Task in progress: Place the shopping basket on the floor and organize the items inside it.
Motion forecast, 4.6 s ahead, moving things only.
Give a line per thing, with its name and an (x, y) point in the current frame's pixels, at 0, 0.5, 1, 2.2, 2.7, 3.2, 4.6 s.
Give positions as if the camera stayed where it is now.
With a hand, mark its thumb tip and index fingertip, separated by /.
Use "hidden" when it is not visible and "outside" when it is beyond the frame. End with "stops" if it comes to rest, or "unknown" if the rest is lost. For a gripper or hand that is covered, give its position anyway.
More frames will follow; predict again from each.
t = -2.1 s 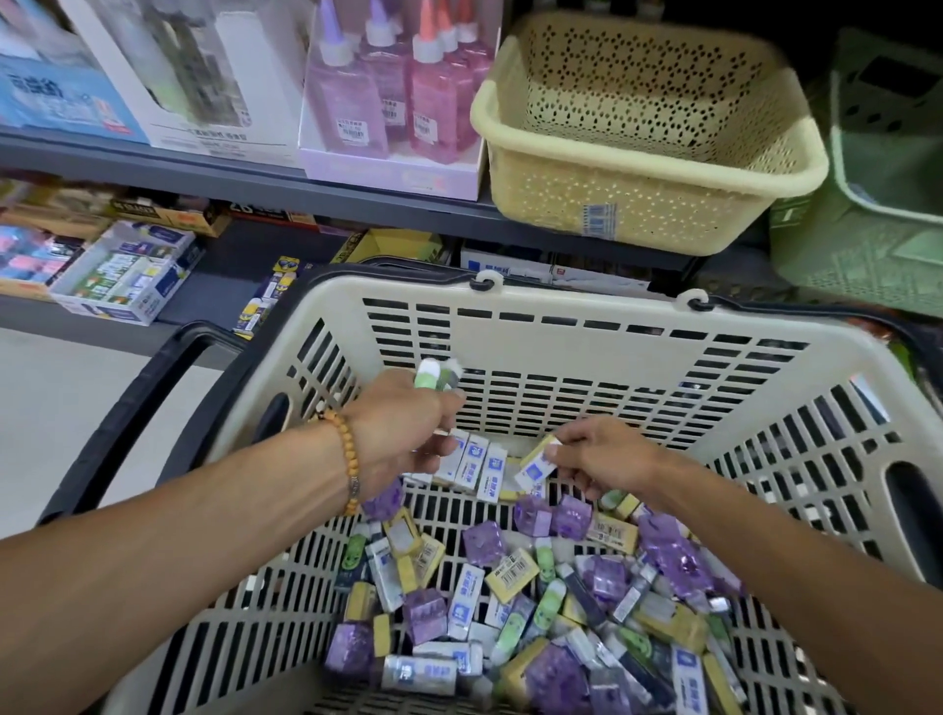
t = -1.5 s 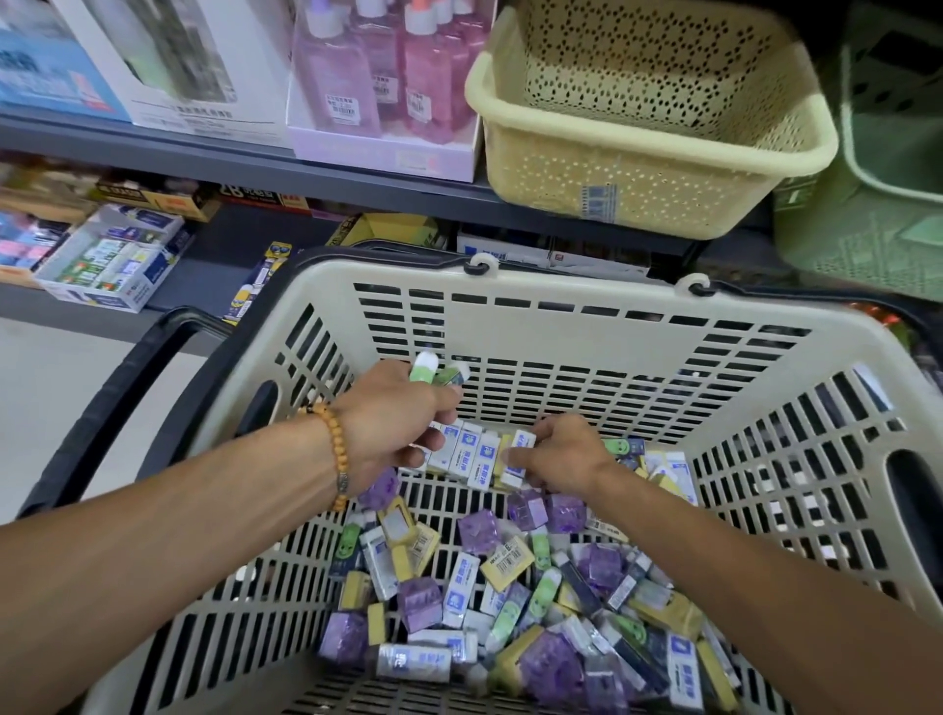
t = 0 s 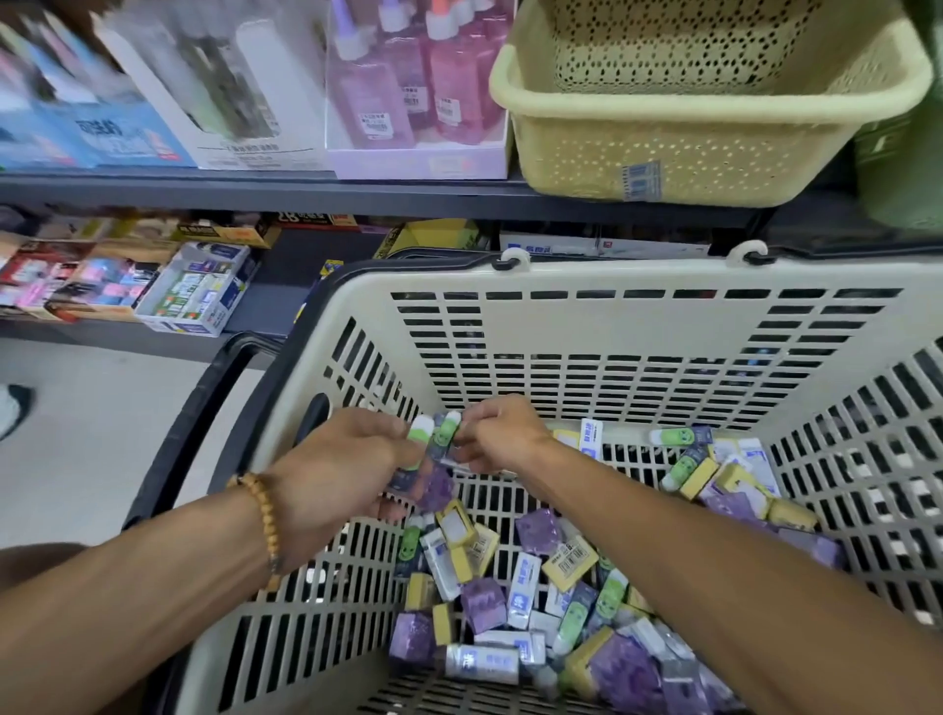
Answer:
green and navy eraser: (445, 432) (454, 438) (465, 446) (465, 446) (465, 446) (465, 446) hidden
green and navy eraser: (414, 445) (506, 458) (662, 456) (646, 444) (639, 453) (641, 455) (486, 450)
yellow eraser: hidden hidden hidden hidden hidden (653, 600) (409, 446)
left hand: (423, 448)/(431, 449) (508, 487)/(504, 478) (709, 674)/(669, 504) (728, 684)/(683, 615) (713, 686)/(718, 625) (618, 627)/(629, 582) (491, 494)/(459, 462)
right hand: (467, 434)/(455, 434) (506, 442)/(509, 447) (671, 425)/(673, 435) (648, 418)/(650, 420) (645, 423)/(647, 427) (646, 423)/(648, 425) (455, 447)/(450, 441)

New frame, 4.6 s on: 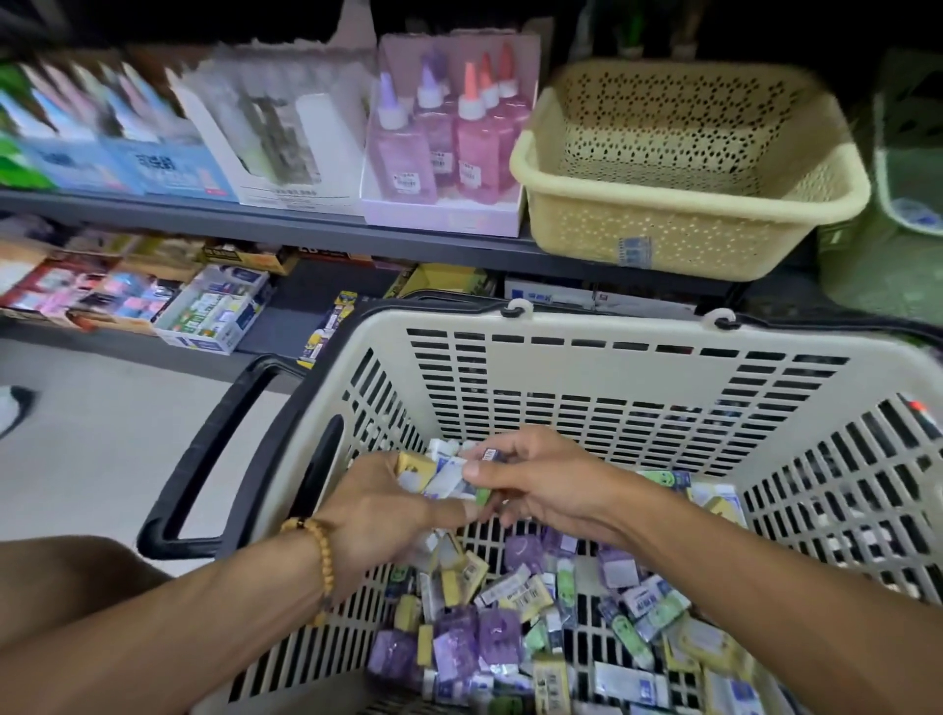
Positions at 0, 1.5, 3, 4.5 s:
green and navy eraser: (485, 479) (498, 465) stops
yellow eraser: (415, 470) (388, 426) (407, 418) (479, 459)
white and blue eraser: (446, 478) (423, 426) (443, 418) (515, 469)
yellow eraser: hidden (419, 492) (560, 482) hidden
green and navy eraser: hidden hidden (408, 487) (439, 499)
left hand: (488, 520)/(459, 489) (423, 449)/(424, 442) (439, 437)/(446, 425) (493, 449)/(504, 463)
right hand: (457, 474)/(451, 468) (506, 470)/(518, 469) (563, 485)/(562, 492) (521, 420)/(509, 441)

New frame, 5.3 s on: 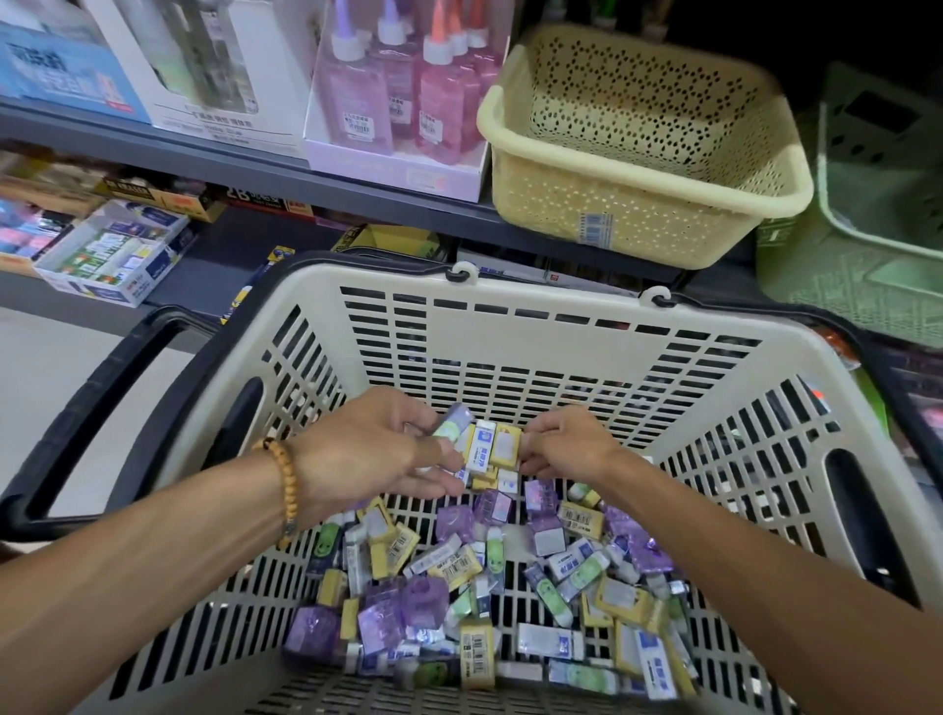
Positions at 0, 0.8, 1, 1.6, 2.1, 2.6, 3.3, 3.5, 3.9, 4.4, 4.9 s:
green and navy eraser: (451, 426) (687, 456) (686, 421) (677, 432) (670, 433) (628, 432) (367, 425) stops
white and blue eraser: hidden hidden hidden hidden hidden (486, 588) (374, 501) (382, 480) (443, 426) (381, 425) (381, 425)
white and blue eraser: hidden hidden hidden hidden (561, 642) (480, 501) (318, 434) (323, 420) (328, 415) (341, 458) (365, 449)
yellow eraser: hidden hidden hidden hidden (565, 640) (478, 486) (331, 420) (340, 408) (352, 403) (369, 447) (399, 442)
yellow eraser: hidden hidden hidden hidden hidden (448, 558) (326, 495) (336, 479) (340, 479) (305, 469) (330, 458)
left hand: (455, 449)/(458, 420) (583, 672)/(673, 619) (558, 654)/(691, 660) (568, 629)/(634, 627) (535, 640)/(601, 633) (495, 570)/(515, 496) (369, 475)/(363, 425) (375, 454)/(359, 414) (377, 434)/(366, 409) (378, 489)/(371, 438) (401, 479)/(390, 431)
right hand: (532, 446)/(519, 456) (654, 417)/(669, 431) (651, 385)/(662, 399) (649, 398)/(652, 402) (637, 403)/(643, 404) (609, 404)/(613, 416) (394, 418)/(381, 414) (383, 408)/(382, 430) (444, 436)/(437, 443) (416, 426)/(405, 435) (387, 420)/(373, 436)

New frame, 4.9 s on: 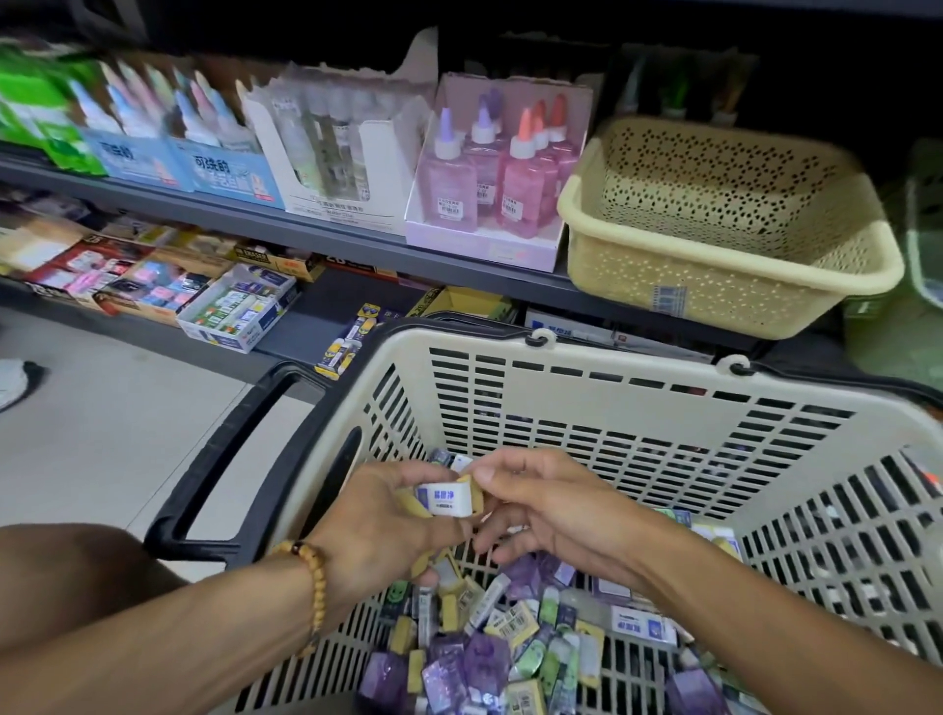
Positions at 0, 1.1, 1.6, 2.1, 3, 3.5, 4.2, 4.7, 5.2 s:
white and blue eraser: (445, 498) (448, 489) (508, 490) hidden hidden (496, 485) stops
yellow eraser: (471, 494) hidden (472, 475) stops
yellow eraser: hidden hidden (442, 497) (473, 472) (488, 472) stops
yellow eraser: (414, 504) hidden (415, 524) (449, 519) (467, 498) (581, 537) (594, 538) (612, 522) (608, 526)
left hand: (477, 530)/(467, 483) (482, 531)/(463, 482) (443, 439)/(447, 479) (464, 475)/(461, 463) (467, 500)/(462, 481) (429, 682)/(437, 622) outside/(589, 611) outside/(596, 651) outside/(624, 680)
right hand: (467, 472)/(451, 486) (443, 489)/(448, 512) (516, 485)/(517, 501) (459, 492)/(453, 515) (507, 479)/(495, 499) (591, 527)/(598, 554) (604, 521)/(611, 543) (622, 504)/(624, 525) (617, 510)/(623, 529)

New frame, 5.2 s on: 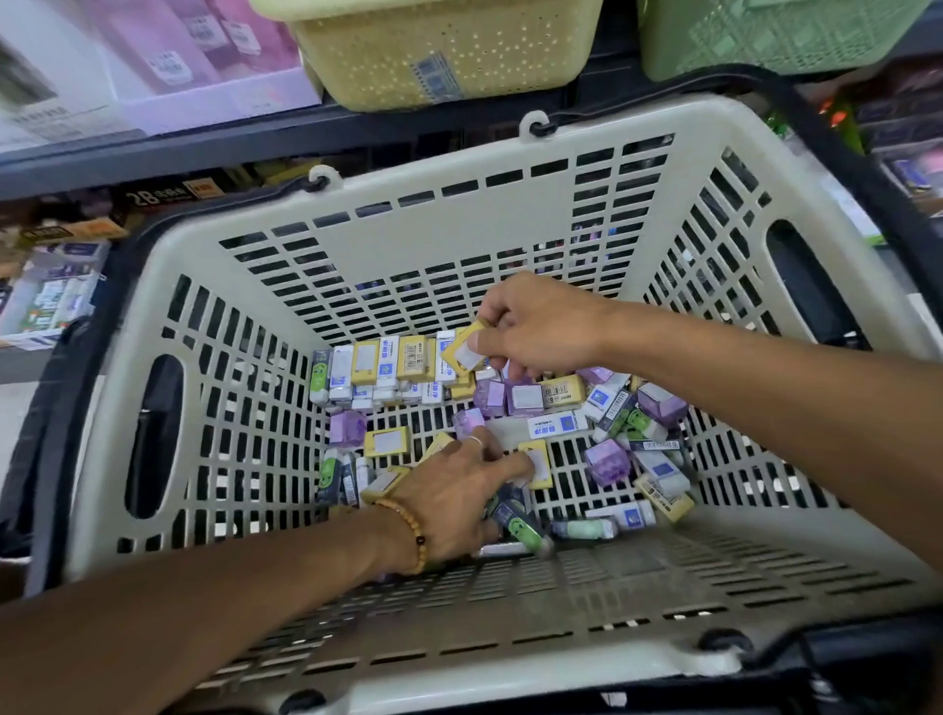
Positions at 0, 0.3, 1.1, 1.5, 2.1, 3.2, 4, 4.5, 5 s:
green and navy eraser: (519, 528) (520, 528) (516, 504) (411, 411) (344, 357) hidden hidden hidden hidden
green and navy eraser: hidden (489, 500) (431, 478) (393, 463) (342, 407) (336, 364) (314, 378) (272, 372) (272, 372)
green and navy eraser: hidden hidden hidden hidden hidden hidden (282, 455) (283, 418) (290, 424)
yellow eraser: hidden hidden hidden hidden hidden hidden (270, 423) (260, 393) (322, 348)
left hand: (497, 524)/(532, 470) (494, 530)/(525, 482) (526, 520)/(529, 509) (430, 429)/(439, 418) (353, 362)/(367, 363) (329, 338)/(339, 332) (270, 425)/(273, 394) (264, 394)/(262, 369) (274, 399)/(270, 377)
right hand: (468, 331)/(485, 346) (469, 334)/(489, 351) (473, 333)/(494, 345) (473, 319)/(478, 344) (394, 317)/(401, 342) (342, 345)/(363, 367) (327, 373)/(317, 360) (270, 401)/(291, 417) (330, 334)/(325, 351)

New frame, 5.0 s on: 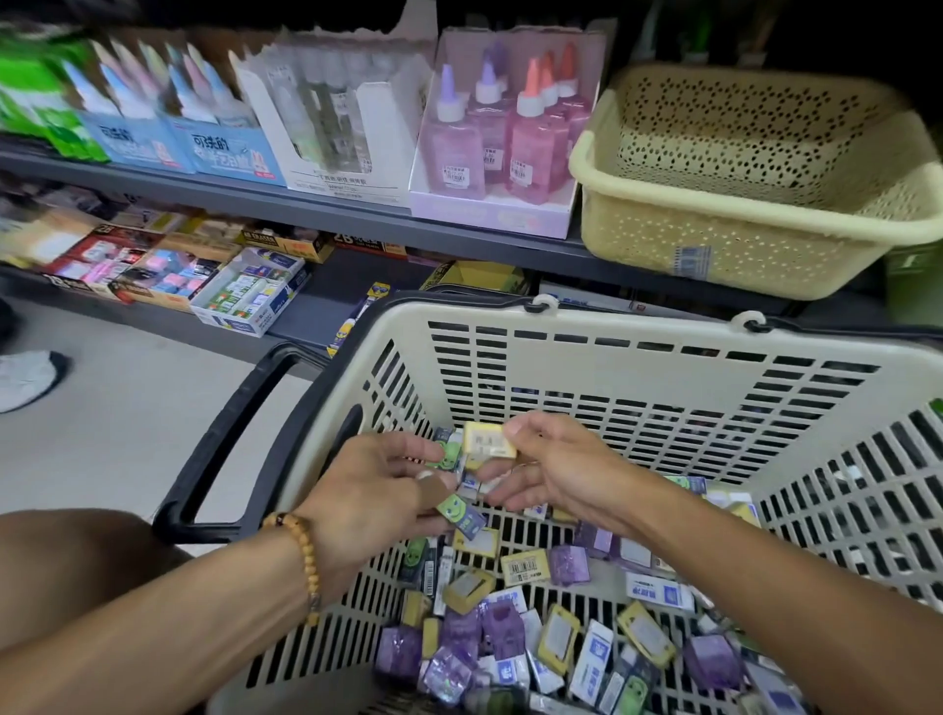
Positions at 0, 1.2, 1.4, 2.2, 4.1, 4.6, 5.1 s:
green and navy eraser: (458, 513) (530, 455) (502, 460) hidden (601, 481) stops
white and blue eraser: hidden (447, 469) (457, 467) (587, 512) (652, 508) (643, 498) (542, 472)
handful of assorted erasers: hidden hidden hidden hidden hidden (577, 621) (464, 524)
left hand: (455, 484)/(453, 459) (450, 471)/(450, 435) (462, 479)/(476, 452) (550, 554)/(549, 522) unknown
right hand: (501, 431)/(488, 444) (547, 457)/(555, 475) (520, 450)/(521, 464) (598, 481)/(597, 503) (662, 471)/(660, 492) (653, 467)/(652, 486) (554, 452)/(552, 473)

